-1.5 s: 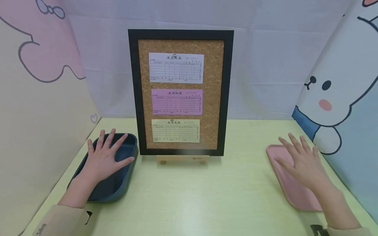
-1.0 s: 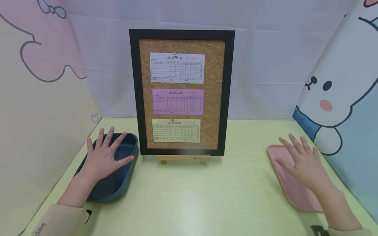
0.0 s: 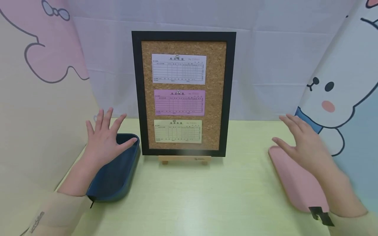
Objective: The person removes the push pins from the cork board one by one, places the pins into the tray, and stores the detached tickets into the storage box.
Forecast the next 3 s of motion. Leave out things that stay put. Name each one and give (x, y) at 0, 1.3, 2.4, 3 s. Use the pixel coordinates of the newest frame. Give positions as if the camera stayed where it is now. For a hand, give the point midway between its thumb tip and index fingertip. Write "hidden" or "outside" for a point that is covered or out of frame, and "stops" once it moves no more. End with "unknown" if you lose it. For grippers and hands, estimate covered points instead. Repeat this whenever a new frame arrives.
left hand: (129, 127) (140, 82) (152, 58) (157, 59)
right hand: (277, 128) (253, 73) (201, 53) (181, 56)

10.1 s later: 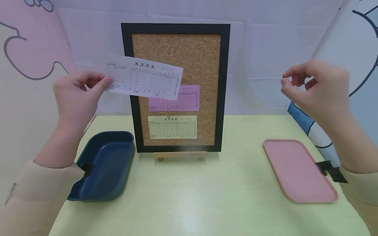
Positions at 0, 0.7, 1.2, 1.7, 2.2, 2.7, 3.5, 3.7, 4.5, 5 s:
white paper ticket: hidden (134, 109) (118, 131) (105, 144) (105, 153) (108, 153) (108, 161) (109, 161) (108, 170) (108, 170)
small metal push pin: hidden (307, 109) (303, 126) (300, 134) (296, 141) (286, 149) (282, 157) (282, 159) stops

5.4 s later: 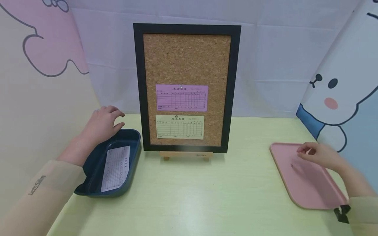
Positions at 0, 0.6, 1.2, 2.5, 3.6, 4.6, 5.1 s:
left hand: (122, 121) (127, 111) (130, 105) (149, 96) (157, 93) (161, 95) (160, 99)
right hand: (296, 155) (297, 141) (286, 133) (237, 103) (196, 93) (184, 90) (182, 89)

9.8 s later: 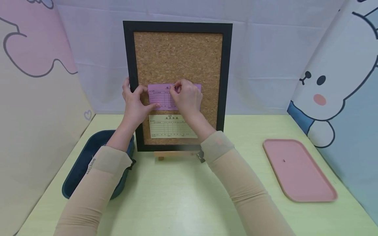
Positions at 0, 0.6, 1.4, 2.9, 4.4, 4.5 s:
pink paper ticket: (172, 98) (171, 99) (173, 96) (165, 98) (143, 110) (142, 112)
small metal push pin: (174, 86) (173, 86) (177, 88) (221, 84) (282, 93) (284, 95)
left hand: (153, 99) (153, 98) (148, 95) (139, 98) (112, 98) (110, 99)
right hand: (173, 87) (173, 87) (176, 89) (225, 84) (286, 94) (288, 96)

